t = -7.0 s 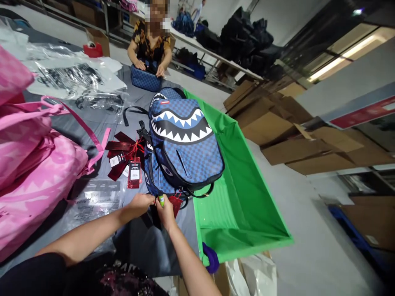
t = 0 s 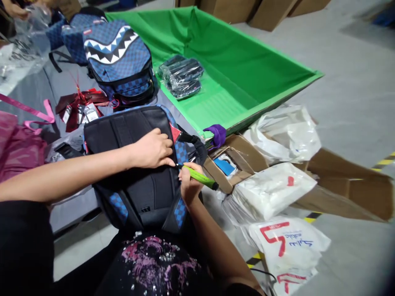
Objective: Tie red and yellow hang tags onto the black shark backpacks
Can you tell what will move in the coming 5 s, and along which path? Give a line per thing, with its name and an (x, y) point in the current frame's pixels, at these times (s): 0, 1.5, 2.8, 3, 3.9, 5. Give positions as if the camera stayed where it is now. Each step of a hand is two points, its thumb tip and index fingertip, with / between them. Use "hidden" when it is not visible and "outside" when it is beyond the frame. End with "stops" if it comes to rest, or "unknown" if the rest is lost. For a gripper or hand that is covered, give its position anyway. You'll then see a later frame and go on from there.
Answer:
blue checkered shark backpack: (136, 164) (131, 157) (130, 153) (130, 152) (128, 199) (133, 183)
green marker pen: (199, 177) (191, 165) (189, 164) (188, 165) (143, 214) (157, 176)
left hand: (174, 160)/(161, 151) (164, 164)/(160, 161) (163, 166)/(162, 158) (162, 165)/(160, 162) (130, 202)/(118, 190) (134, 161)/(141, 130)
right hand: (182, 167)/(183, 165) (172, 158)/(172, 162) (171, 158)/(172, 162) (172, 158)/(172, 162) (134, 192)/(124, 187) (145, 177)/(144, 171)

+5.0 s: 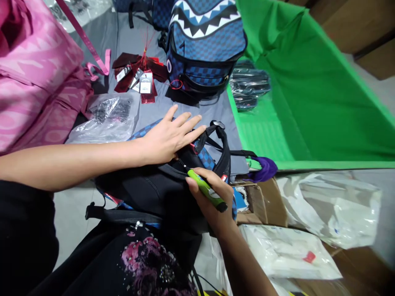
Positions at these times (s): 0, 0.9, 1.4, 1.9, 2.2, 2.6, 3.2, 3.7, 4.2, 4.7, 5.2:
blue checkered shark backpack: (167, 177) (162, 170) (162, 168) (160, 169) (160, 169) (162, 169) (162, 177) (155, 192) (151, 186) (145, 181) (144, 181)
green marker pen: (206, 189) (196, 170) (192, 166) (188, 165) (189, 165) (192, 166) (193, 174) (170, 175) (166, 175) (152, 167) (150, 167)
left hand: (177, 155)/(206, 127) (181, 143)/(201, 122) (181, 142)/(198, 122) (179, 143)/(202, 123) (179, 142)/(197, 124) (181, 144)/(198, 125) (168, 151)/(198, 120) (143, 154)/(166, 116) (142, 147)/(146, 106) (138, 147)/(147, 113) (139, 146)/(148, 114)
right hand: (189, 181)/(192, 174) (185, 168)/(180, 160) (182, 164)/(181, 159) (182, 159)/(181, 158) (184, 159)/(183, 159) (186, 159)/(184, 160) (186, 162)/(184, 161) (162, 167)/(164, 164) (157, 170)/(161, 164) (145, 163)/(145, 156) (145, 163)/(145, 155)

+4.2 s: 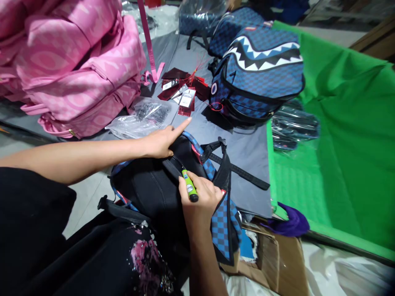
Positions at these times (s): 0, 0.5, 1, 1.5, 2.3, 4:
blue checkered shark backpack: (170, 189) (165, 183) (163, 182) (164, 185) (147, 207) (128, 183)
green marker pen: (189, 184) (177, 172) (175, 171) (175, 172) (159, 192) hidden
clear plastic bag of small parts: (142, 118) (142, 118) (142, 118) (142, 118) (142, 118) (224, 151)
left hand: (172, 151)/(190, 116) (169, 149)/(187, 122) (169, 149)/(187, 123) (169, 151)/(187, 125) (144, 167)/(153, 137) (120, 154)/(124, 129)
right hand: (182, 176)/(186, 173) (172, 166)/(173, 159) (172, 166)/(173, 159) (173, 169)/(172, 162) (150, 188)/(151, 180) (215, 175)/(215, 173)

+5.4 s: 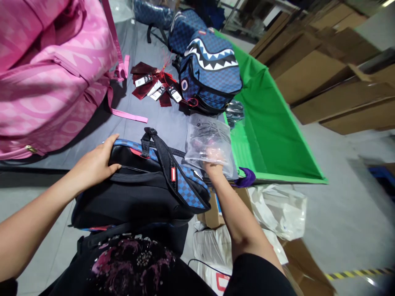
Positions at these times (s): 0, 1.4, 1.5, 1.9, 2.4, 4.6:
green marker pen: hidden hidden hidden hidden (185, 173) (310, 91)
clear plastic bag of small parts: (210, 145) (225, 156) stops
left hand: (120, 164)/(118, 135) (114, 188)/(102, 148) (111, 187)/(100, 152) (112, 186)/(102, 155) (110, 181)/(102, 157) outside
right hand: (205, 158)/(200, 154) (134, 177)/(131, 180) (133, 177)/(130, 179) (122, 173)/(116, 172) (157, 176)/(157, 178) (300, 78)/(276, 98)

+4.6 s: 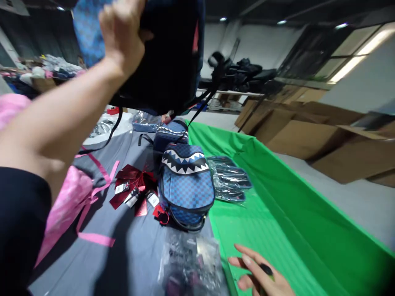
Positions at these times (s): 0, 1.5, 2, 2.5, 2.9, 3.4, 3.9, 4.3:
blue checkered shark backpack: (148, 49) hidden (126, 140) stops
blue checkered shark backpack: (186, 185) (166, 221) hidden outside outside outside outside outside
green marker pen: (262, 268) outside outside hidden outside outside outside outside
dark red hang tag with red loop: (162, 215) outside hidden hidden hidden hidden hidden hidden
left hand: (136, 82)/(136, 73) (65, 265)/(78, 243) unknown
right hand: (239, 252)/(234, 249) outside unknown

